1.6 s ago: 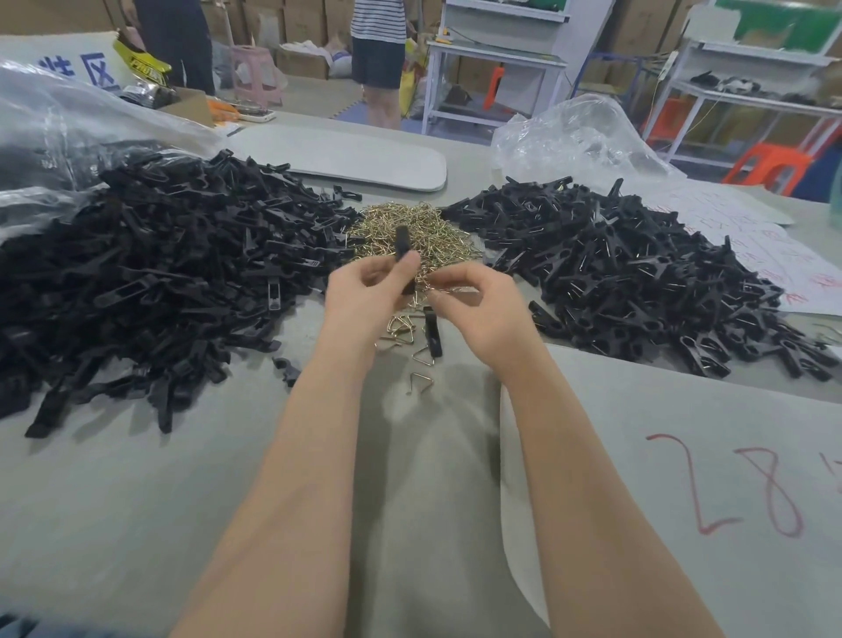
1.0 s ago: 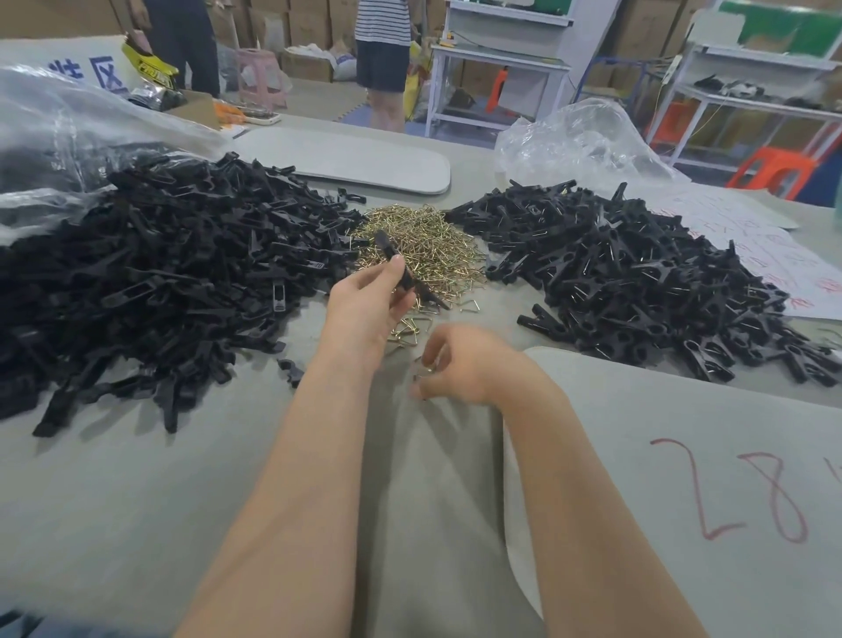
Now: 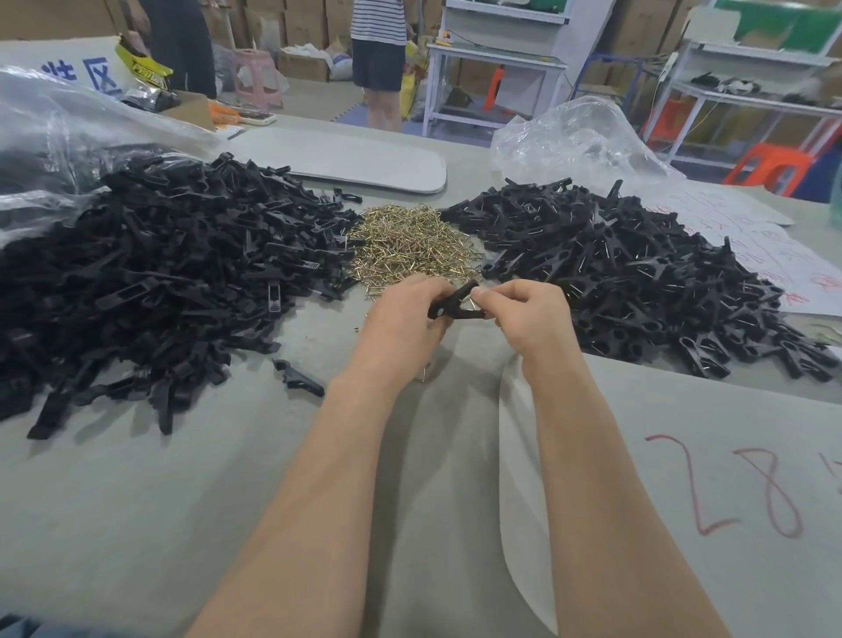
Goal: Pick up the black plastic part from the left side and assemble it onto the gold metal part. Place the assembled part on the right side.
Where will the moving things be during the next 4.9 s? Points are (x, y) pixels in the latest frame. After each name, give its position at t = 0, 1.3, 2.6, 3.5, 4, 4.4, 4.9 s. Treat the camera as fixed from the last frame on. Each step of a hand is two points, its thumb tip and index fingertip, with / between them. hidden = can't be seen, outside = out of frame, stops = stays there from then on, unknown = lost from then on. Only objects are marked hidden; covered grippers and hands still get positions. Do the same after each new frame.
black plastic clip: (454, 304) (629, 210) hidden hidden hidden hidden hidden
black plastic clip half: (300, 379) (300, 379) (345, 203) (416, 276) (420, 274) stops
black plastic clip half: (426, 296) (426, 296) hidden (432, 273) stops
left hand: (448, 313)/(459, 296) (391, 301)/(376, 271) (363, 212)/(351, 208) (421, 282)/(420, 274) (425, 279)/(422, 273) stops
right hand: (472, 287)/(476, 298) (536, 261)/(614, 218) (356, 356)/(342, 353) (443, 280)/(437, 269) stops

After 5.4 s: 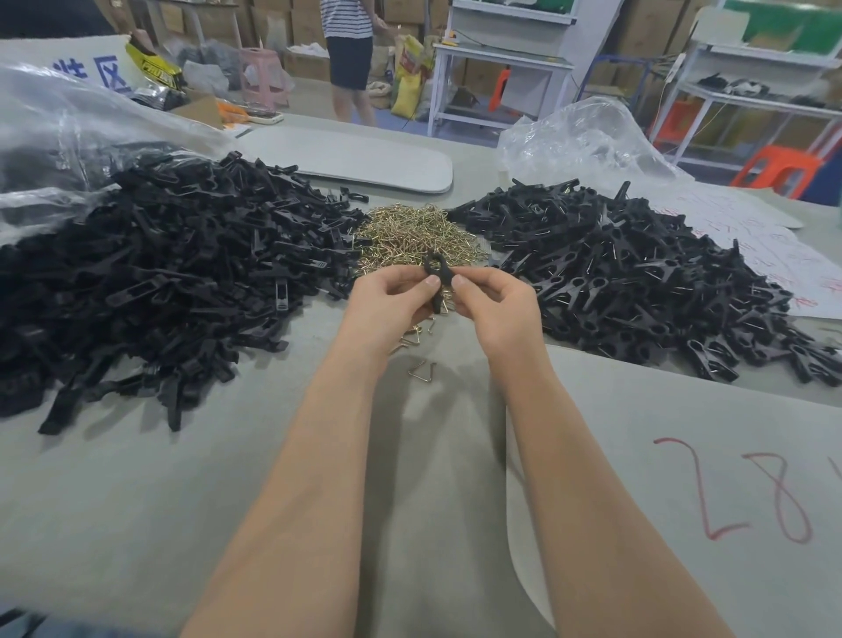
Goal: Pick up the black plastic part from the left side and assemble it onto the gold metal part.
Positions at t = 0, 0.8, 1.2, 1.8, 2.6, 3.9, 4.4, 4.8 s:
black plastic clip half: (430, 271) (352, 248) (381, 248) (367, 264) (383, 241) (455, 302) (489, 298) (490, 302)
black plastic clip half: (445, 272) (368, 244) (393, 253) (372, 267) (388, 248) (455, 287) (482, 284) (482, 291)
gold metal spring: hidden hidden (413, 337) (402, 338) (436, 303) (478, 290) (493, 290) hidden
left hand: (435, 278)/(436, 272) (350, 242)/(355, 249) (384, 255)/(392, 260) (374, 250)/(377, 262) (400, 254)/(390, 257) (446, 305)/(453, 291) (481, 310)/(479, 293) (491, 309)/(493, 285)
right hand: (455, 280)/(449, 270) (392, 342)/(398, 325) (394, 343)/(398, 332) (403, 336)/(405, 332) (439, 300)/(438, 294) (489, 280)/(493, 270) (488, 265)/(479, 286) (475, 276)/(447, 317)

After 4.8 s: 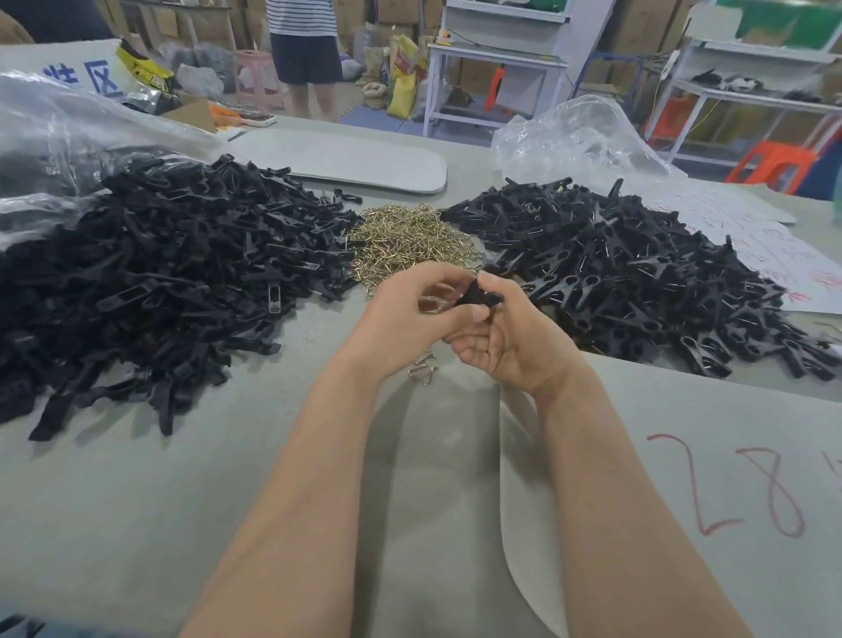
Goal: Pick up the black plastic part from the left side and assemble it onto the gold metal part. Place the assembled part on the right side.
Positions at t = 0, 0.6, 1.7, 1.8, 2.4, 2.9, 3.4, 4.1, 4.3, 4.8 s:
black plastic clip half: (482, 301) (575, 244) hidden hidden hidden hidden hidden hidden hidden hidden
black plastic clip half: (474, 291) (572, 236) hidden hidden hidden hidden hidden hidden hidden hidden
bunch of black plastic clip halves: hidden hidden (333, 283) (349, 296) (292, 323) stops
black plastic clip half: hidden hidden hidden hidden (348, 238) (419, 277) (414, 280) (418, 274) (423, 274) (417, 270)
black plastic clip half: hidden hidden hidden hidden (428, 260) (438, 281) (432, 282) (438, 271) stops
left hand: (483, 308)/(484, 284) (457, 299)/(434, 255) (344, 295)/(331, 267) (336, 294)/(340, 271) (348, 239)/(355, 220) (424, 286)/(427, 274) (411, 280)/(412, 274) (418, 283)/(420, 269) stops
right hand: (466, 275)/(439, 317) (555, 241)/(608, 230) (384, 292)/(371, 261) (396, 304)/(384, 275) (423, 265)/(418, 260) (442, 281)/(431, 276) (446, 290)/(446, 279) (442, 282)/(435, 261) (445, 284)/(444, 270) (443, 282)/(442, 271)

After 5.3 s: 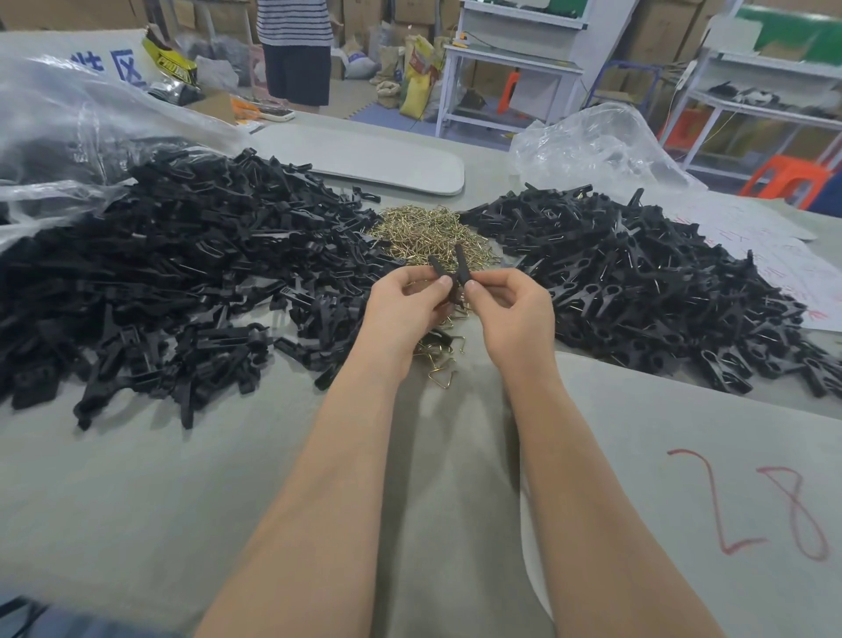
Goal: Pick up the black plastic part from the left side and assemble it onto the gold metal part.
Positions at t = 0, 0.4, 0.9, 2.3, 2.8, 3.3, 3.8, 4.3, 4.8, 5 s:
black plastic clip half: (442, 272) (441, 275) (442, 277) (380, 222) (419, 251) (423, 265) (470, 306) (478, 315) (505, 302) (506, 303)
black plastic clip half: (462, 266) (462, 269) (460, 272) (388, 228) (426, 257) (436, 268) (469, 290) (475, 299) (496, 292) (497, 293)
gold metal spring: hidden hidden hidden hidden (436, 339) (455, 331) (489, 296) (489, 306) hidden hidden
left hand: (448, 280)/(447, 274) (447, 279)/(444, 274) (449, 281)/(445, 277) (393, 233)/(402, 238) (431, 260)/(436, 270) (439, 279)/(432, 277) (458, 309)/(467, 290) (469, 319)/(477, 304) (503, 312)/(501, 291) (507, 315)/(513, 288)
right hand: (470, 284)/(469, 278) (468, 283)/(468, 280) (467, 286)/(465, 277) (407, 325)/(391, 313) (442, 345)/(440, 341) (460, 326)/(458, 332) (490, 285)/(492, 297) (486, 295)/(491, 307) (498, 272)/(453, 322) (488, 278)/(459, 323)

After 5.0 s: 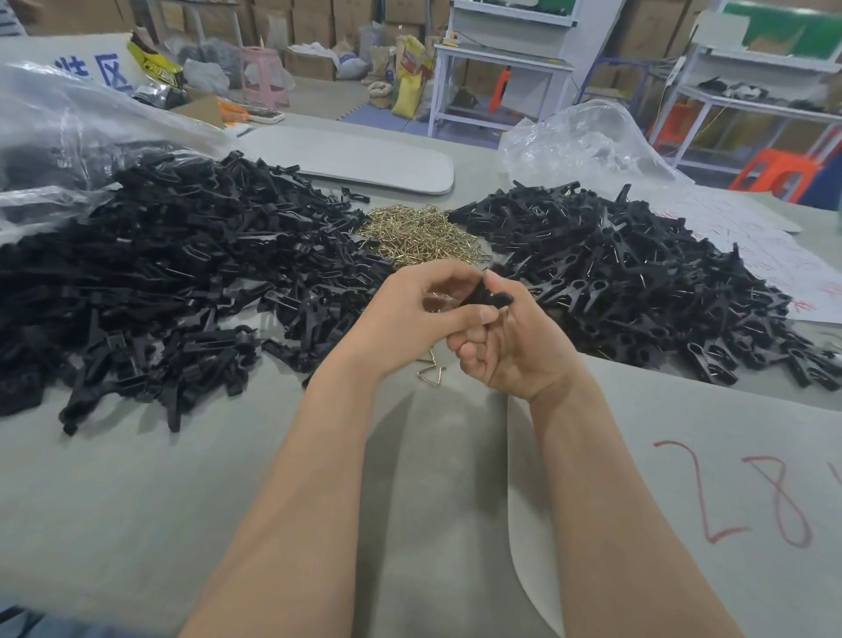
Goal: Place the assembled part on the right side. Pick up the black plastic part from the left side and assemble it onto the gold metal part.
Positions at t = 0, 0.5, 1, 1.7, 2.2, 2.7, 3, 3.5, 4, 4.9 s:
black plastic clip half: (489, 300) (504, 275) hidden hidden hidden hidden hidden hidden hidden hidden
black plastic clip half: (480, 291) (504, 265) hidden hidden hidden hidden hidden hidden hidden hidden
black plastic clip half: hidden hidden hidden hidden hidden (416, 322) (418, 328) (420, 276) (428, 284) (455, 261)
black plastic clip half: hidden hidden hidden hidden (420, 319) (466, 281) (480, 283) (464, 278) (441, 282) (468, 265)
left hand: (491, 312)/(496, 285) (458, 313)/(451, 274) (396, 319)/(396, 300) (367, 321)/(370, 299) (373, 310)/(372, 289) (396, 320)/(415, 297) (390, 318)/(414, 302) (414, 264)/(424, 269) (431, 263)/(418, 269) (445, 279)/(454, 254)
right hand: (472, 275)/(443, 321) (523, 263)/(531, 249) (430, 331)/(407, 288) (427, 324)/(425, 319) (423, 323)/(407, 302) (476, 293)/(470, 269) (468, 300)/(470, 283) (469, 283)/(461, 268) (434, 289)/(445, 279) (466, 273)/(459, 266)

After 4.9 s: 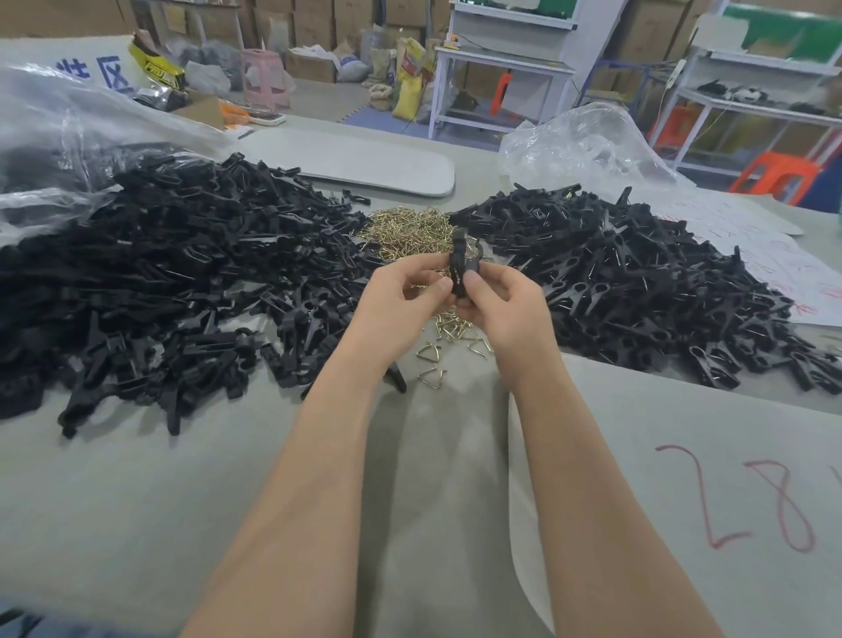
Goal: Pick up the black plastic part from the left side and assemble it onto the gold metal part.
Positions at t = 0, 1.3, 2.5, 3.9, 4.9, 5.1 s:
black plastic clip half: (457, 263) (442, 272) (419, 252) (454, 292) (459, 302) (460, 303)
black plastic clip half: (470, 267) (461, 268) (424, 246) (450, 275) (457, 285) (457, 286)
left hand: (446, 281)/(456, 256) (440, 276)/(441, 262) (411, 252)/(411, 251) (443, 297)/(442, 278) (445, 307)/(448, 289) (445, 306)/(449, 287)
right hand: (467, 275)/(461, 268) (469, 276)/(465, 259) (459, 291)/(472, 279) (483, 269)/(484, 282) (476, 283)/(478, 299) (480, 280)/(481, 297)

